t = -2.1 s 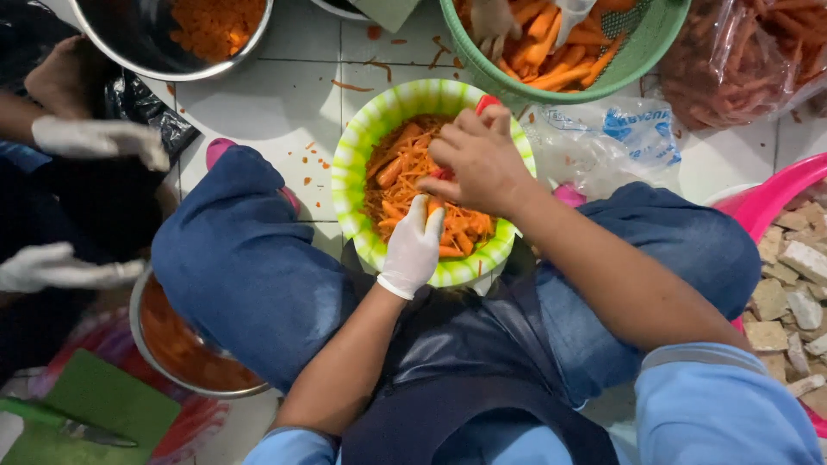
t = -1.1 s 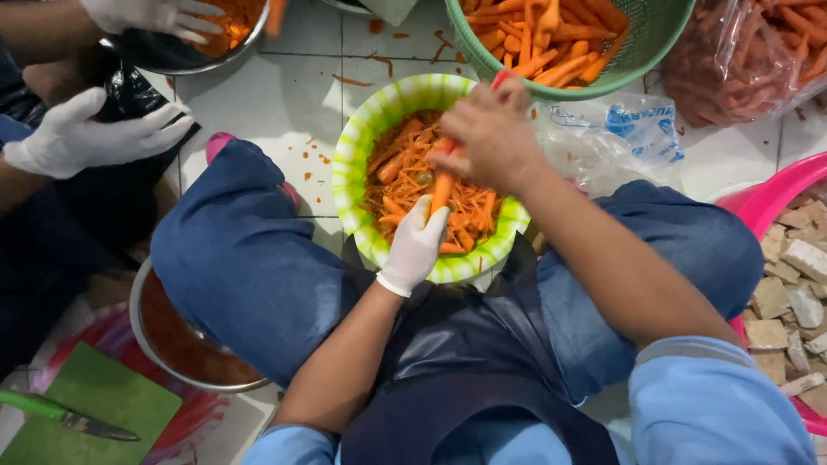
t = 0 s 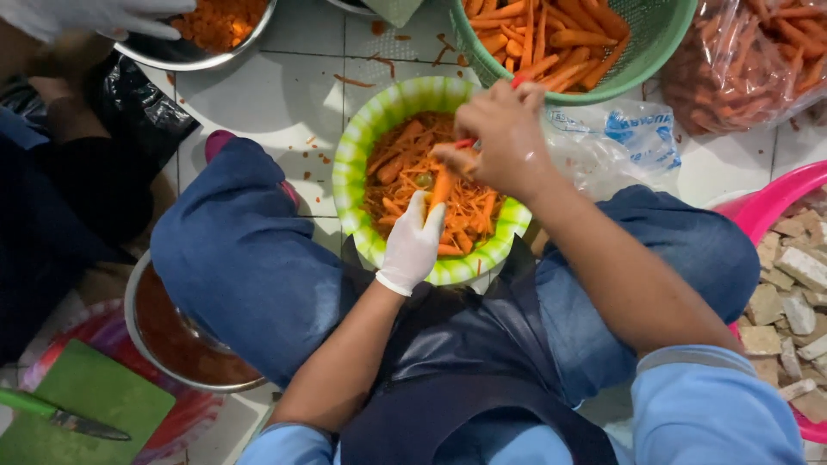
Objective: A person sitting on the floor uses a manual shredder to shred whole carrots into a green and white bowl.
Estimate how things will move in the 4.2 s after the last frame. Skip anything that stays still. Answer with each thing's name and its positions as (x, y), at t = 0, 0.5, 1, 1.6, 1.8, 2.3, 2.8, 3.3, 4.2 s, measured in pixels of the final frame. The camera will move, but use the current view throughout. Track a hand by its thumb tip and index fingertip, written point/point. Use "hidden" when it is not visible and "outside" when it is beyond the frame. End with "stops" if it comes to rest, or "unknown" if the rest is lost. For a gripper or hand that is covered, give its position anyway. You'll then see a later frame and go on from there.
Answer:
red vegetable peeler: (481, 127) (500, 112) (463, 136) (462, 141) (498, 102) (488, 113) (466, 136) (496, 111) (457, 142)
right hand: (431, 152)/(468, 147) (456, 120)/(494, 113) (411, 175)/(451, 154) (416, 168)/(452, 155) (456, 110)/(490, 103) (439, 125)/(472, 120) (415, 169)/(449, 157) (447, 119)/(487, 115) (412, 172)/(441, 156)

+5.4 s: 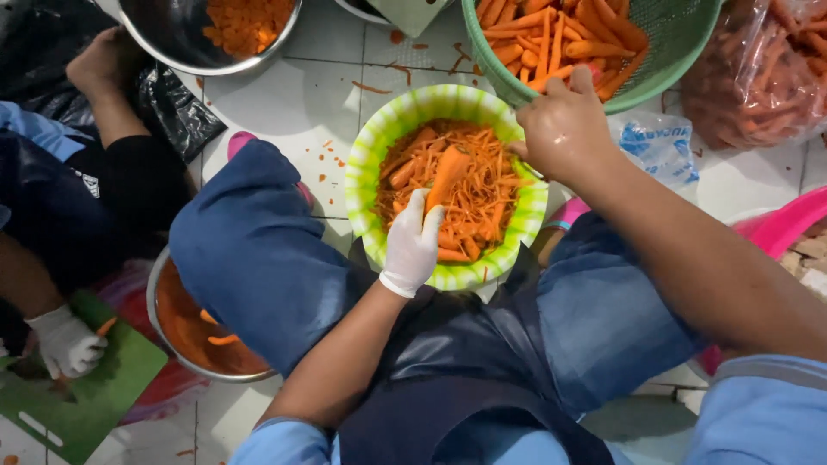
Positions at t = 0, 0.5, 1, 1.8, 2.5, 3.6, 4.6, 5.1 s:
red vegetable peeler: (540, 158) (555, 130) (588, 127) (568, 110) (530, 194) (513, 146) (476, 150) (533, 81)
small carrot: (445, 181) (495, 138) hidden hidden hidden hidden hidden hidden
large tapered carrot: hidden hidden (430, 236) (449, 201) (452, 184) (471, 193) (450, 208) (463, 171)
left hand: (439, 215)/(437, 196) (486, 171)/(484, 142) (419, 237)/(424, 221) (449, 214)/(450, 200) (438, 189)/(430, 167) (468, 229)/(471, 213) (472, 227)/(464, 210) (459, 220)/(459, 187)
right hand: (517, 143)/(541, 123) (540, 90)/(568, 91) (580, 80)/(604, 74) (558, 68)/(582, 76) (489, 189)/(505, 179) (478, 119)/(521, 124) (424, 185)/(471, 158) (516, 52)/(543, 66)

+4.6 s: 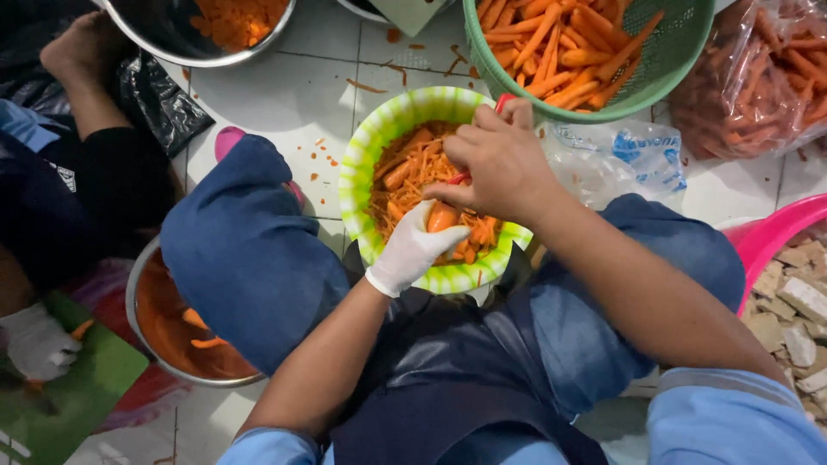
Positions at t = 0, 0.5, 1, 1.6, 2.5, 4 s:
red vegetable peeler: (472, 158) (528, 90) (494, 133) (500, 108) (534, 86) (521, 97)
large tapered carrot: (443, 214) (458, 178) (448, 180) (447, 183) (455, 178) (448, 176)
left hand: (466, 234)/(457, 217) (452, 227)/(453, 194) (448, 219)/(449, 187) (445, 226)/(445, 186) (452, 228)/(444, 184) (447, 222)/(434, 183)
right hand: (418, 192)/(466, 166) (512, 61)/(539, 76) (494, 113)/(504, 112) (461, 124)/(504, 102) (492, 92)/(537, 80) (475, 91)/(526, 85)

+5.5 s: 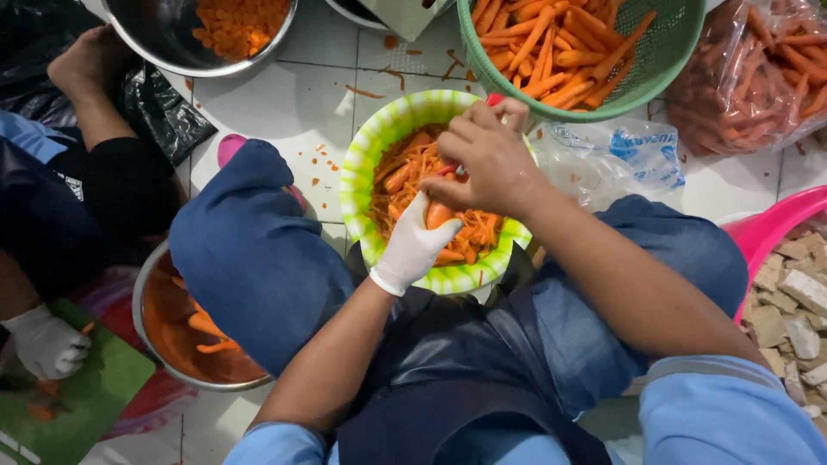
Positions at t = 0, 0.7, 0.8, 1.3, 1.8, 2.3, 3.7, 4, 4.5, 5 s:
red vegetable peeler: (463, 152) (462, 155) (490, 120) (526, 173) (460, 148) (514, 117) (536, 91) (467, 157) (525, 103) (508, 108)
large tapered carrot: (441, 209) (437, 202) (442, 184) (427, 165) (431, 203) (454, 183) (459, 179) (437, 203) (453, 173) (447, 181)
left hand: (455, 227)/(450, 187) (450, 222)/(437, 192) (444, 223)/(435, 189) (433, 209)/(424, 180) (461, 219)/(443, 185) (452, 232)/(449, 191) (453, 223)/(442, 194) (452, 222)/(443, 191) (451, 220)/(439, 189) (440, 219)/(432, 181)
right hand: (421, 182)/(454, 162) (420, 177)/(459, 160) (441, 127)/(484, 120) (510, 158)/(546, 148) (418, 185)/(454, 156) (471, 126)/(508, 119) (502, 84)/(545, 71) (423, 186)/(469, 167) (478, 96)/(531, 90) (457, 120)/(496, 114)

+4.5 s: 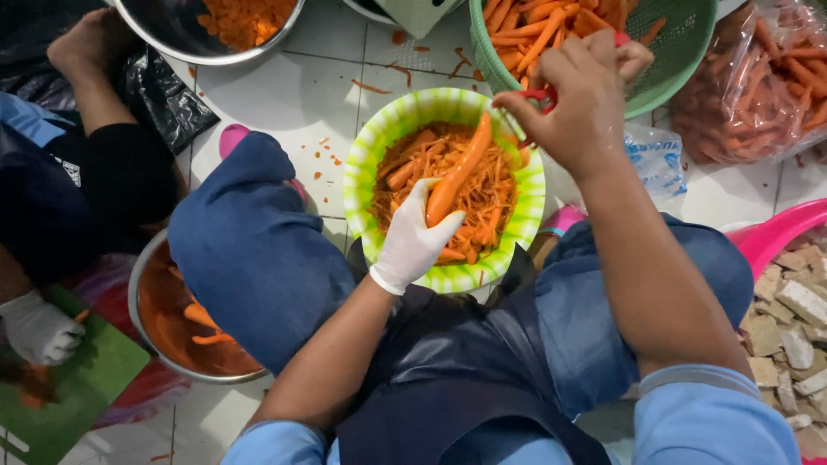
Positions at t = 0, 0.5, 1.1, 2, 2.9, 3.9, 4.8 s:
red vegetable peeler: (536, 103) (518, 108) (499, 135) (489, 227) (487, 156) (519, 116) (495, 136)
large tapered carrot: (460, 172) (454, 180) (449, 183) (421, 168) (452, 206) (464, 184) (458, 182)
left hand: (457, 220)/(446, 187) (446, 218)/(439, 180) (441, 210)/(434, 176) (445, 185)/(429, 153) (456, 221)/(462, 209) (456, 224)/(448, 190) (448, 233)/(459, 217)
right hand: (489, 95)/(543, 91) (466, 118)/(505, 114) (456, 139)/(494, 135) (458, 211)/(463, 188) (440, 179)/(482, 168) (469, 120)/(514, 113) (445, 152)/(485, 147)

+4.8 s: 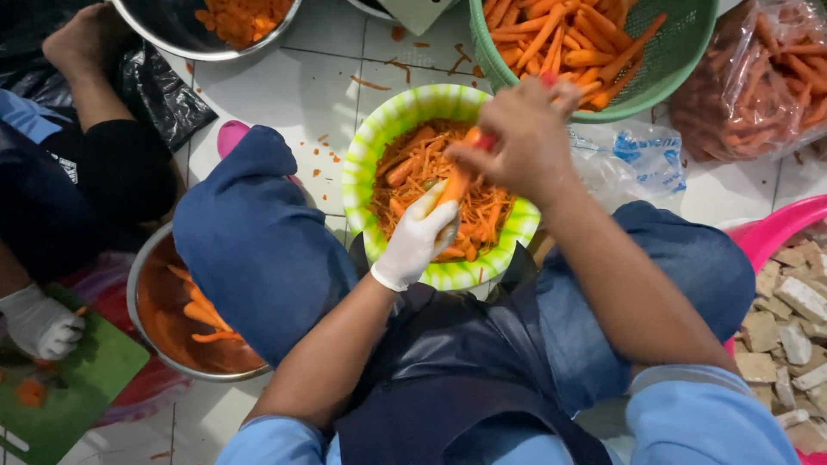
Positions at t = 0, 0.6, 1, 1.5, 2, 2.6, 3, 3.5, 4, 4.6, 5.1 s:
red vegetable peeler: (496, 132) (494, 130) (506, 144) (483, 158) (491, 144) (514, 150) (475, 159) (526, 120) (526, 121) (529, 115) (493, 134)
large tapered carrot: (459, 178) (456, 182) (462, 167) (445, 205) (456, 178) (463, 183) (449, 197) (460, 183) (462, 187) (463, 184) (448, 188)
left hand: (448, 229)/(460, 213) (454, 214)/(448, 184) (453, 207)/(457, 178) (458, 227)/(465, 212) (454, 209)/(458, 184) (465, 220)/(465, 192) (460, 225)/(463, 208) (457, 223)/(464, 197) (456, 229)/(456, 192) (457, 228)/(457, 193) (450, 219)/(441, 185)
right hand: (446, 147)/(486, 142) (446, 144)/(482, 131) (488, 116)/(504, 124) (429, 181)/(476, 160) (439, 166)/(488, 153) (479, 129)/(511, 132) (428, 177)/(470, 160) (477, 120)/(523, 124) (482, 116)/(527, 110) (492, 104)/(538, 104) (437, 150)/(483, 143)

